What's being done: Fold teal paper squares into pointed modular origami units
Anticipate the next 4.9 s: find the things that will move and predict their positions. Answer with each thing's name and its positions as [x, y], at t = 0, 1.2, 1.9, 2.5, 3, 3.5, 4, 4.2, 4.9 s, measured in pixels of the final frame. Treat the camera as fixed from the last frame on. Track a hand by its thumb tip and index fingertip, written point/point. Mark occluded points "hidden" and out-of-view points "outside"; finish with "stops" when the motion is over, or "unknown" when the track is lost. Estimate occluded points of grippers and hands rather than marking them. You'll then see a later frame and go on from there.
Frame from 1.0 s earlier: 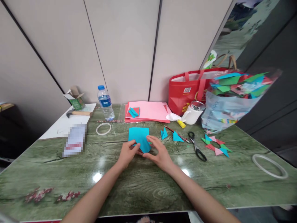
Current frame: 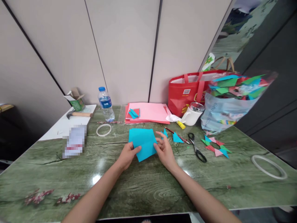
teal origami paper sheet: [145, 146] [147, 141] [149, 140] [149, 142] stops
left hand: [143, 146]/[145, 144] [147, 152]/[147, 148] [145, 147]/[143, 149] [145, 147]/[143, 151] [144, 147]/[141, 152] [145, 148]/[143, 151] stops
right hand: [155, 144]/[155, 133] [152, 146]/[150, 142] [149, 151]/[157, 133] [147, 152]/[150, 143] [147, 151]/[150, 145] [148, 151]/[149, 147] [148, 151]/[150, 150] [148, 151]/[149, 149] [149, 152]/[149, 145]

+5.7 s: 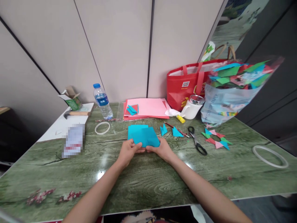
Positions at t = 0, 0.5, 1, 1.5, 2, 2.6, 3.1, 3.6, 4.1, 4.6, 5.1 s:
left hand: [144, 144]/[139, 146] [137, 138]/[126, 125] [137, 140]/[139, 136] [140, 143]/[142, 137] [145, 146]/[144, 138] stops
right hand: [146, 148]/[149, 146] [150, 141]/[157, 136] [150, 143]/[144, 142] [146, 146]/[148, 144] [147, 144]/[151, 141] [147, 143]/[147, 143] [148, 144]/[147, 142] [147, 143]/[147, 142] [147, 143]/[147, 142] [146, 146]/[148, 142] [148, 145]/[153, 139]

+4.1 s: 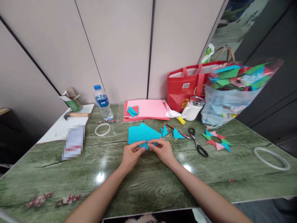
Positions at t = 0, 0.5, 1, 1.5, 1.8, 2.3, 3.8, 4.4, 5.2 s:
left hand: [147, 149]/[146, 141] [146, 148]/[146, 141] [145, 148]/[145, 140] [142, 148]/[143, 142] [142, 149]/[144, 144] [137, 139]/[132, 128] [145, 147]/[143, 137] [146, 148]/[144, 136] [145, 148]/[145, 139]
right hand: [148, 145]/[147, 143] [146, 148]/[149, 144] [149, 147]/[153, 140] [160, 138]/[160, 137] [157, 142]/[152, 139] [150, 145]/[147, 140] [148, 145]/[150, 144] [149, 144]/[149, 143] [148, 146]/[148, 143]

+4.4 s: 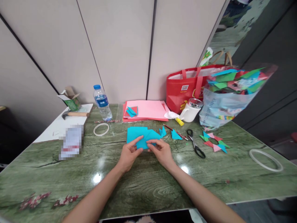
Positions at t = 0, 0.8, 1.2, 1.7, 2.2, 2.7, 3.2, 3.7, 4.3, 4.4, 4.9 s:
teal origami paper sheet: [146, 139] [146, 138] [146, 138] [144, 139] [142, 154] [141, 147] [142, 142] [144, 139] stops
left hand: [145, 149]/[143, 137] [144, 148]/[144, 140] [143, 148]/[143, 140] [139, 145]/[140, 138] [140, 149]/[141, 141] [139, 143]/[141, 140] [141, 149]/[143, 135] [142, 151]/[144, 143] [142, 146]/[140, 133] [142, 145]/[142, 137] [141, 145]/[140, 138]
right hand: [148, 145]/[147, 143] [146, 147]/[147, 143] [147, 147]/[153, 139] [157, 140]/[157, 136] [149, 151]/[144, 148] [146, 153]/[144, 148] [147, 149]/[147, 147] [147, 151]/[148, 145] [146, 149]/[148, 148] [146, 149]/[148, 147] [146, 148]/[146, 147]

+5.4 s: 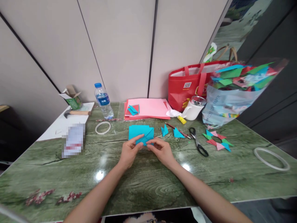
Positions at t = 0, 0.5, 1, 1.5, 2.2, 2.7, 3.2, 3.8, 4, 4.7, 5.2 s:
left hand: [144, 144]/[144, 136] [144, 144]/[144, 135] [146, 146]/[144, 135] [145, 145]/[144, 135] [143, 144]/[143, 136] [143, 143]/[141, 134] [144, 144]/[142, 134] [143, 145]/[142, 135] [141, 143]/[140, 132] [141, 143]/[138, 129] [144, 144]/[139, 129]
right hand: [148, 146]/[147, 145] [148, 145]/[150, 144] [148, 144]/[151, 144] [149, 144]/[151, 143] [152, 143]/[154, 139] [151, 144]/[155, 140] [150, 144]/[154, 137] [149, 146]/[153, 137] [150, 146]/[151, 137] [151, 144]/[152, 134] [152, 141]/[155, 138]

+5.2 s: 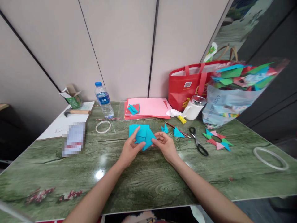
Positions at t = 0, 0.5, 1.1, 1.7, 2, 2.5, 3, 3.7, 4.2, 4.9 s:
teal origami paper sheet: [145, 138] [145, 141] [145, 142] [145, 141] [146, 141] [146, 141] [147, 141] [146, 142] [146, 141] [148, 146]
left hand: [145, 143]/[139, 127] [145, 144]/[144, 134] [147, 145]/[144, 135] [148, 148]/[145, 135] [149, 148]/[145, 136] [149, 148]/[145, 136] [149, 150]/[146, 137] [149, 151]/[146, 138] [149, 150]/[146, 136] [150, 157]/[149, 139]
right hand: [153, 140]/[156, 136] [151, 142]/[155, 138] [149, 144]/[153, 137] [148, 147]/[151, 137] [148, 147]/[151, 136] [148, 147]/[151, 136] [149, 147]/[152, 136] [149, 151]/[150, 135] [155, 148]/[152, 132] [151, 145]/[153, 135]

